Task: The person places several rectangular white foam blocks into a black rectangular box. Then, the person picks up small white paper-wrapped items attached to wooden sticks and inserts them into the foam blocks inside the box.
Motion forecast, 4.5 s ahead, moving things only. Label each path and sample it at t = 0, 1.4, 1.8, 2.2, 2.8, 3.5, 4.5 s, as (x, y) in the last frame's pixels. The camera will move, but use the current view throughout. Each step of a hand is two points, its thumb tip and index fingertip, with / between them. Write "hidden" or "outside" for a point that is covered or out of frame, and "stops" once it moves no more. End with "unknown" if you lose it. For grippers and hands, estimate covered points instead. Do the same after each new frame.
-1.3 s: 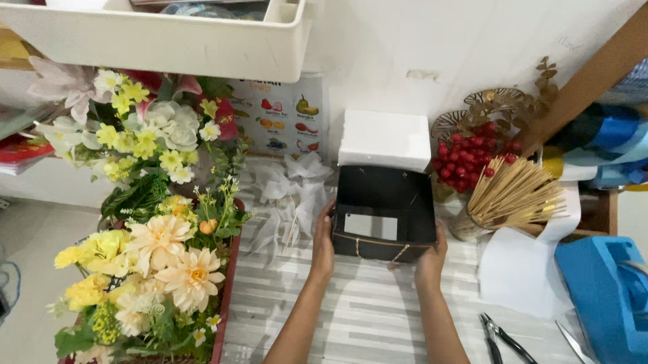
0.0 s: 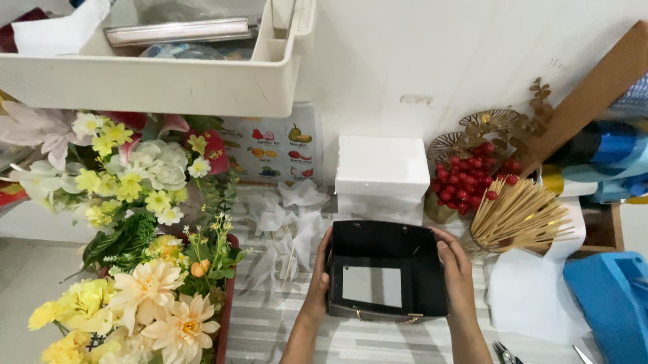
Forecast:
black rectangular box: (387, 271) (388, 276) (388, 276) (388, 276) (388, 276) (388, 276) (376, 313)
white foam block: (382, 165) (382, 165) (382, 169) (386, 179) (388, 175) (399, 197) (422, 269)
left hand: (322, 277)/(331, 230) (323, 207)/(316, 186) (329, 197)/(332, 180) (333, 201)/(333, 196) (341, 203)/(339, 190) (341, 208)/(334, 182) (340, 237)/(343, 229)
right hand: (440, 243)/(432, 230) (426, 205)/(429, 185) (444, 197)/(429, 191) (438, 204)/(433, 206) (437, 203)/(433, 197) (456, 237)/(475, 177) (471, 319)/(473, 243)

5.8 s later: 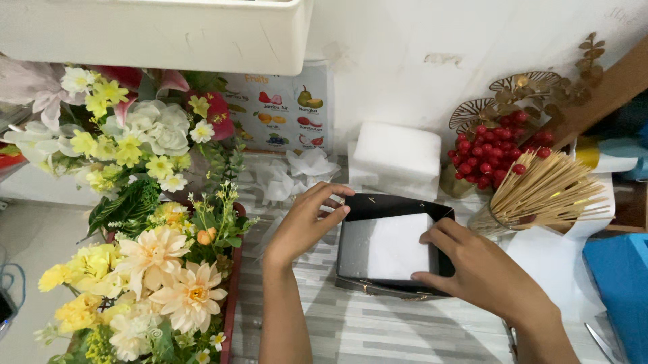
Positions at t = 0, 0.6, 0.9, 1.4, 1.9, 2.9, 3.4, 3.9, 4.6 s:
black rectangular box: (395, 246) (397, 246) (398, 245) (398, 248) (400, 250) (397, 270) (397, 270) (397, 270) (391, 270)
white foam block: (387, 248) (389, 250) (389, 252) (389, 256) (393, 276) stops
white foam block: (398, 154) (398, 154) (398, 154) (398, 154) (398, 154) (398, 154) (401, 156) (409, 175) (392, 276)
left hand: (345, 208)/(354, 197) (345, 209)/(355, 198) (345, 208)/(355, 197) (349, 213)/(354, 196) (348, 213)/(358, 196) (342, 176)/(344, 156) (346, 179)/(350, 161) (346, 183)/(344, 161) (347, 226)/(358, 216)
right hand: (416, 277)/(424, 245) (458, 258)/(449, 270) (457, 260)/(451, 270) (437, 255)/(433, 264) (452, 218)/(444, 205) (440, 167)/(437, 165) (429, 181)/(439, 164) (429, 220)/(455, 144) (422, 313)/(421, 260)

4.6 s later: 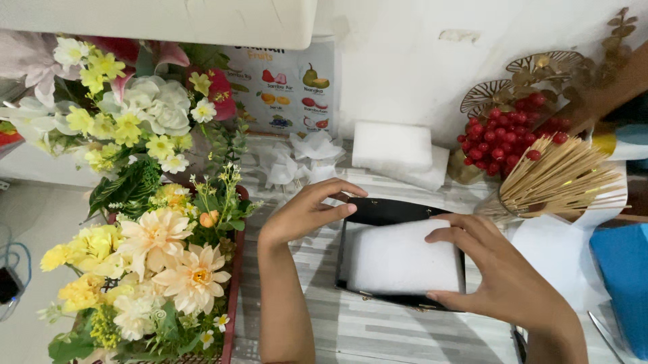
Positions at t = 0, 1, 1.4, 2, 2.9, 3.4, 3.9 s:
black rectangular box: (400, 253) (403, 249) (415, 262) (415, 262) (415, 262) (408, 251) (410, 247)
white foam block: (405, 258) (393, 264) (401, 273) (401, 273) (401, 273) (401, 273) hidden
white foam block: (392, 147) (392, 147) (392, 147) (401, 144) (434, 227) (410, 258) (404, 255)
left hand: (354, 208)/(366, 198) (355, 209)/(363, 198) (342, 174)/(356, 166) (340, 156)/(356, 144) (335, 181)/(348, 177) (351, 202)/(359, 198) (353, 200)/(360, 197)
right hand: (429, 296)/(429, 244) (422, 275)/(417, 275) (485, 194)/(466, 192) (431, 163)/(436, 145) (479, 267)/(483, 220) (440, 301)/(446, 256) (415, 279)/(416, 239)

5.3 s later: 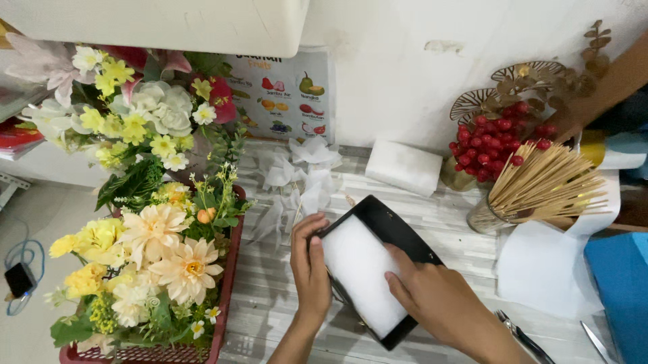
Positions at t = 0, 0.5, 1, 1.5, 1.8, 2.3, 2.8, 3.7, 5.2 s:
black rectangular box: (377, 271) (375, 259) (379, 263) (375, 255) (372, 255) (369, 262) (363, 263) (374, 264) (379, 259)
white foam block: (404, 167) (404, 167) (400, 165) (392, 168) (399, 167) (432, 236) (417, 251) (411, 254) (404, 245)
left hand: (313, 237)/(326, 223) (329, 201)/(330, 194) (318, 223)/(323, 209) (323, 236)/(325, 207) (323, 236)/(314, 203) (344, 276)/(366, 260) (340, 272)/(360, 261) (346, 271)/(365, 264) (348, 267)/(368, 264)
right hand: (387, 279)/(386, 252) (365, 279)/(393, 232) (398, 189)/(410, 157) (386, 201)/(412, 155) (397, 184)/(418, 160) (448, 254)/(446, 200) (412, 272)/(414, 220) (404, 281)/(411, 231) (407, 267)/(387, 234)

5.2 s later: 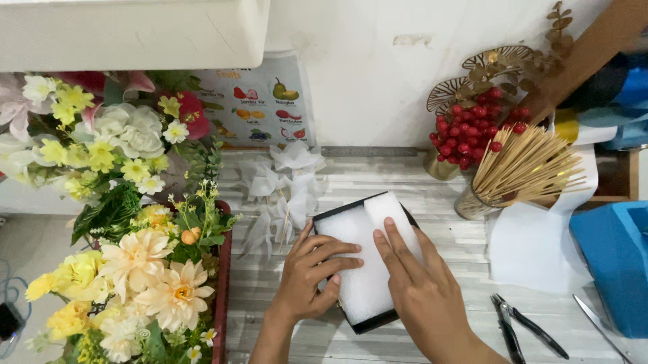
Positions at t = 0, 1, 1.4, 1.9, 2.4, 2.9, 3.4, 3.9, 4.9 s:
white foam block: (395, 243) (455, 230) (485, 218) (438, 217) (436, 220) (462, 216) (418, 240) (406, 240) (393, 243)
left hand: (341, 272)/(361, 265) (376, 262)/(385, 256) (389, 262)/(384, 255) (382, 263)/(383, 256) (388, 259)/(377, 261) (380, 258)/(372, 259) (371, 262)/(369, 253) (367, 261)/(355, 234) (365, 262)/(350, 209)
right hand: (400, 264)/(376, 233) (486, 245)/(492, 203) (519, 233)/(509, 220) (422, 247)/(423, 224) (425, 249)/(420, 230) (474, 236)/(464, 216) (437, 256)/(429, 226) (411, 259)/(396, 231) (393, 270)/(374, 243)

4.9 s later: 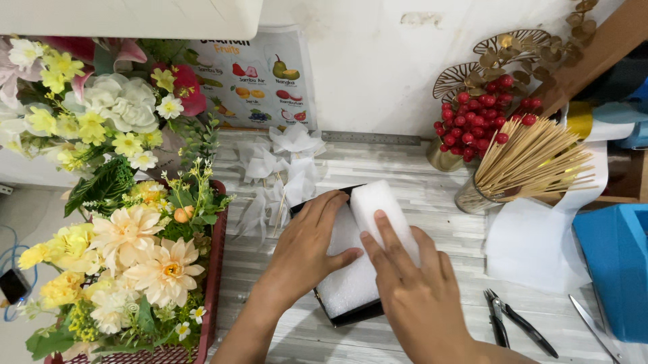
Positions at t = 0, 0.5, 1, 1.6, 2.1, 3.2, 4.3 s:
left hand: (358, 252)/(345, 197) (356, 246)/(350, 200) (358, 251)/(349, 200) (362, 252)/(363, 213) (357, 233)/(353, 200) (290, 249)/(286, 206) (315, 240)/(305, 201)
right hand: (384, 262)/(366, 233) (374, 263)/(358, 236) (372, 261)/(358, 232) (408, 292)/(399, 278) (392, 285)/(389, 264) (417, 220)/(380, 190) (381, 253)/(389, 221)

